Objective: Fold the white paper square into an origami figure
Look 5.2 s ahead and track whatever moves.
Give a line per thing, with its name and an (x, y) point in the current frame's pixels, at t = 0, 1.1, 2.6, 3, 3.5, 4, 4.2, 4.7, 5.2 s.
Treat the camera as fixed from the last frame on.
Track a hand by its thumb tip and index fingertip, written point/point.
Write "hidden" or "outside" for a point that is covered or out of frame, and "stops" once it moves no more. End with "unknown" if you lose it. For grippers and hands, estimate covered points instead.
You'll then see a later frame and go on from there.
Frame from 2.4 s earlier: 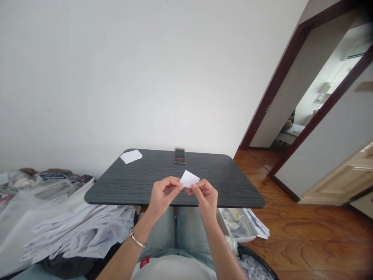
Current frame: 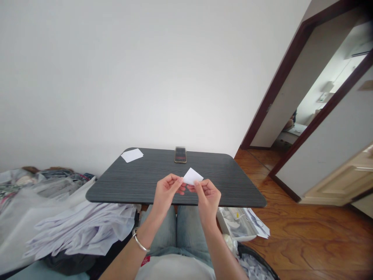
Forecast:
left hand: (184, 178)/(183, 182) (186, 182)/(185, 180) (189, 183)/(187, 183) (189, 183)/(187, 183) (186, 181)/(183, 180) (188, 183)/(184, 182) (190, 185)/(184, 183) (189, 184)/(185, 181) (185, 185)/(185, 183)
right hand: (196, 181)/(195, 187) (195, 181)/(194, 188) (196, 180)/(197, 187) (196, 180)/(200, 184) (198, 181)/(194, 184) (193, 183)/(191, 191) (192, 183)/(191, 192) (195, 186)/(200, 180) (196, 183)/(196, 187)

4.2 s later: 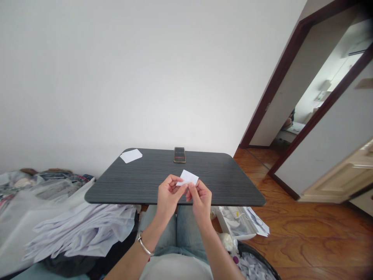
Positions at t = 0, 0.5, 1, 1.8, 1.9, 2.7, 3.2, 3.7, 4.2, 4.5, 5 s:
right hand: (190, 183)/(189, 192) (193, 185)/(198, 180) (194, 182)/(194, 187) (194, 183)/(194, 188) (194, 183)/(194, 188) (193, 183)/(193, 189) (193, 182)/(193, 187) (191, 183)/(191, 188) (191, 183)/(192, 188) (190, 183)/(192, 188) (197, 180)/(199, 178)

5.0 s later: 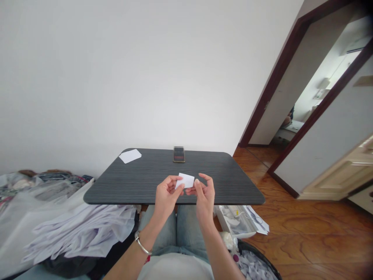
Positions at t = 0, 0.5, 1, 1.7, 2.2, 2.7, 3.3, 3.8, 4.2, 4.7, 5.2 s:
folded white paper: (185, 181) (185, 182) (185, 183) (185, 183) (184, 183) (184, 185) (183, 188) (184, 191) stops
left hand: (186, 185)/(183, 180) (188, 187)/(184, 181) (186, 189)/(183, 180) (182, 190)/(185, 177) (183, 186)/(185, 181) (184, 185)/(186, 187) (181, 187)/(180, 183) stops
right hand: (195, 180)/(198, 177) (189, 184)/(191, 194) (189, 184)/(192, 194) (188, 185)/(191, 192) (187, 184)/(188, 186) (186, 184)/(186, 182) (185, 187)/(187, 187) (185, 189)/(185, 188) (189, 187)/(188, 190) (190, 188)/(190, 193) (191, 191)/(189, 196)

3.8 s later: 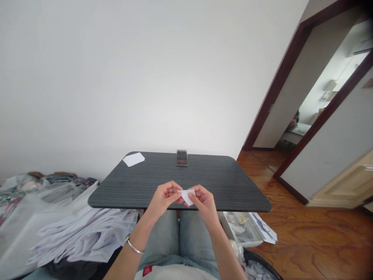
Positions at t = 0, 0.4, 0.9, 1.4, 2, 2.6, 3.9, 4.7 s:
left hand: (184, 192)/(183, 192) (185, 192)/(184, 192) (184, 191)/(182, 188) (183, 192)/(182, 186) (184, 193)/(182, 186) (180, 186)/(182, 187) (187, 191)/(184, 195) (187, 191)/(185, 195)
right hand: (189, 194)/(189, 194) (193, 192)/(192, 195) (195, 194)/(194, 199) (195, 196)/(193, 201) (195, 198)/(193, 203) (196, 197)/(193, 203) (195, 192)/(193, 194) (191, 190)/(191, 198)

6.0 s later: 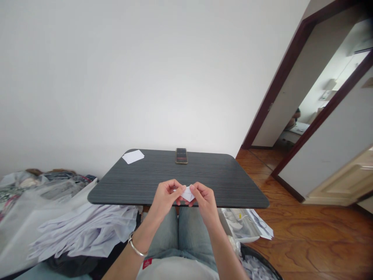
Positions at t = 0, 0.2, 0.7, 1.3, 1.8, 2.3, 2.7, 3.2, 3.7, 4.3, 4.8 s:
left hand: (189, 187)/(184, 193) (190, 188)/(184, 194) (187, 185)/(184, 194) (183, 186)/(179, 195) (177, 181)/(180, 193) (185, 191)/(183, 190) (184, 191)/(180, 188) (185, 190)/(182, 190) (185, 191)/(181, 189) (182, 190)/(179, 185) (183, 187)/(180, 187)

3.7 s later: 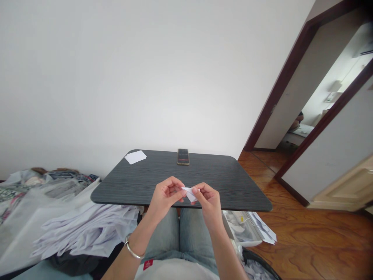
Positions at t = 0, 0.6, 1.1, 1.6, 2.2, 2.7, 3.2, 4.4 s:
folded white paper: (190, 193) (189, 192) (187, 188) (186, 187) (187, 187) (187, 186) (188, 191) (188, 192)
left hand: (188, 192)/(184, 190) (185, 190)/(182, 186) (186, 187)/(183, 187) (183, 185)/(181, 183) (182, 184)/(180, 182) (179, 181)/(181, 182) (184, 186)/(183, 184) (181, 181)/(182, 181)

